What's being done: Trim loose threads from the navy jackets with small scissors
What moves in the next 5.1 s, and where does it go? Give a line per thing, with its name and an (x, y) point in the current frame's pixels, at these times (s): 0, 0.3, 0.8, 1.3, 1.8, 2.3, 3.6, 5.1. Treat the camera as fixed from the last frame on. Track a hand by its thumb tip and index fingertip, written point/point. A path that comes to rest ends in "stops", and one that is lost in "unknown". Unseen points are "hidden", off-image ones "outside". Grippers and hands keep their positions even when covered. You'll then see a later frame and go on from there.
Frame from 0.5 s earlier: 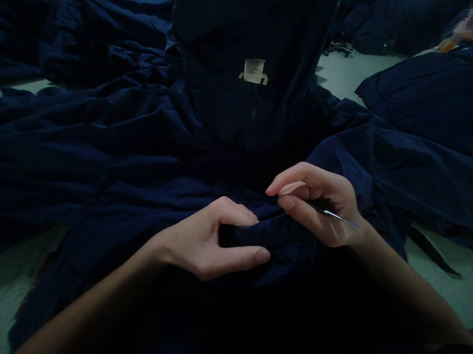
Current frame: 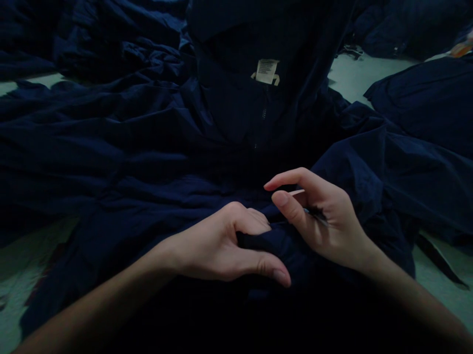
small black thread scissors: (316, 215) (313, 204) (341, 188) (329, 233) (334, 231) (329, 212) (300, 224) (325, 208)
navy hooded zip jacket: (255, 187) (256, 179) (260, 178) (258, 182) (257, 182) (256, 179) (258, 181) (261, 183)
left hand: (301, 289)/(271, 290) (299, 275)/(290, 280) (298, 258)/(293, 255) (283, 231)/(282, 233) (284, 234)/(282, 232) (285, 229)/(286, 233) (285, 241)/(283, 261) (270, 252)/(266, 258)
right hand: (265, 202)/(263, 194) (266, 190)/(265, 187) (294, 169)/(285, 175) (281, 220)/(282, 222) (284, 212)/(290, 223) (283, 201)/(288, 201) (297, 252)/(280, 224) (288, 222)/(291, 213)

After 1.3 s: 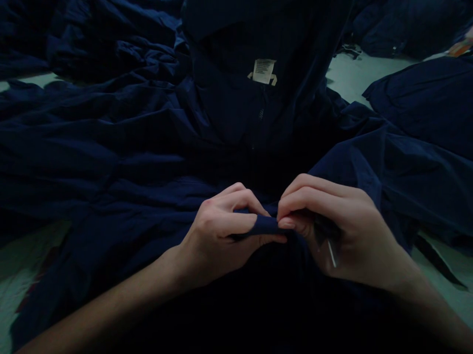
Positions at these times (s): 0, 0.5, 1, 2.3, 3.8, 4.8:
small black thread scissors: (327, 239) (332, 238) (327, 218) (297, 230) (323, 213) (325, 220)
left hand: (281, 235)/(279, 238) (282, 239)/(280, 238) (282, 234)/(283, 238) (282, 247)/(281, 268) (267, 258)/(262, 264) (276, 285)/(239, 294)
right hand: (279, 225)/(279, 227) (281, 218)/(287, 228) (280, 206)/(285, 205) (294, 260)/(277, 230) (285, 228)/(288, 217) (282, 229)/(264, 204)

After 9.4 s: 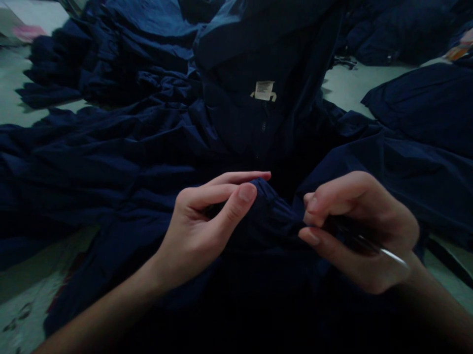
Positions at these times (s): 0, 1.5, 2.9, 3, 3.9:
small black thread scissors: (362, 241) (333, 216) hidden hidden (324, 177)
navy hooded zip jacket: (262, 202) (263, 201) (264, 211) (264, 210) (249, 205)
left hand: (263, 185)/(268, 211) (275, 296)/(234, 294) (247, 183)/(245, 166) (247, 182)/(245, 165) (251, 179)/(247, 157)
right hand: (295, 234)/(309, 220) (278, 225)/(288, 209) unknown

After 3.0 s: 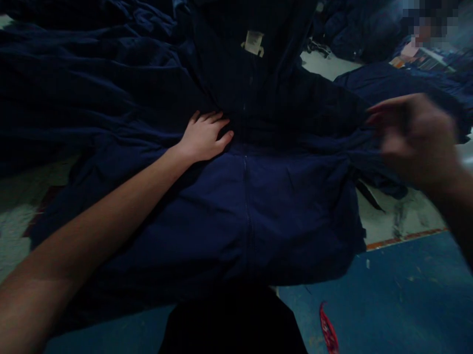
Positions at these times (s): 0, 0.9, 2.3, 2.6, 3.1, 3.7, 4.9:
small black thread scissors: hidden (294, 137) (289, 133) (290, 133) (291, 133) (308, 132) (346, 162)
navy hooded zip jacket: (245, 162) (232, 157) (271, 143) (272, 143) (272, 144) (258, 145) (258, 143)
left hand: (232, 133)/(230, 122) (236, 129)/(232, 114) (312, 190)/(320, 190) (310, 191)/(315, 193) (313, 192)/(314, 191) (316, 185)/(317, 187) (325, 185)/(318, 160)
right hand: (359, 117)/(352, 115) (287, 137)/(279, 139) (289, 136)/(282, 137) (290, 136)/(282, 137) (291, 136)/(282, 137) (300, 127)/(293, 128) (324, 162)/(328, 167)

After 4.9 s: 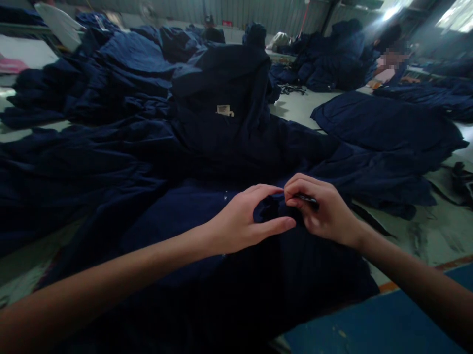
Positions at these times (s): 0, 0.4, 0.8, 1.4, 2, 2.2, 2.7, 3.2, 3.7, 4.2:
small black thread scissors: (306, 200) (264, 190) (266, 196) (265, 193) (256, 207) (255, 210) (257, 207) (254, 213) (262, 193) (308, 176)
left hand: (291, 224)/(286, 198) (255, 212)/(254, 215) (254, 218)/(256, 223) (252, 214)/(256, 218) (253, 222)/(256, 229) (254, 222)/(256, 230) (254, 224)/(257, 230) (256, 225)/(258, 230) (256, 223)/(259, 226) (205, 158)/(209, 146)
right hand: (289, 201)/(290, 207) (249, 190)/(252, 197) (248, 199)/(253, 206) (278, 190)/(261, 183) (258, 211)/(244, 201) (257, 213)/(244, 203) (257, 210)/(246, 202) (256, 216)/(245, 206) (267, 193)/(253, 189) (293, 172)/(296, 157)

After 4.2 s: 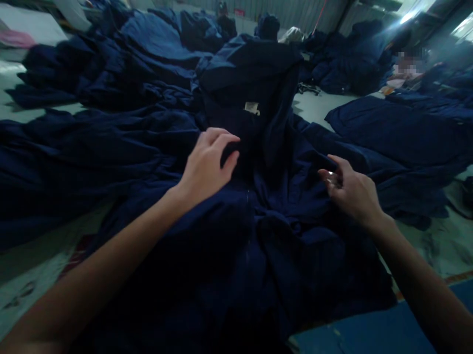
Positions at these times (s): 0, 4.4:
small black thread scissors: (334, 179) (292, 281)
navy hooded zip jacket: (251, 197) (256, 209)
left hand: (235, 153)/(238, 141) outside/(148, 307)
right hand: (319, 173)/(322, 158) (258, 285)/(238, 270)

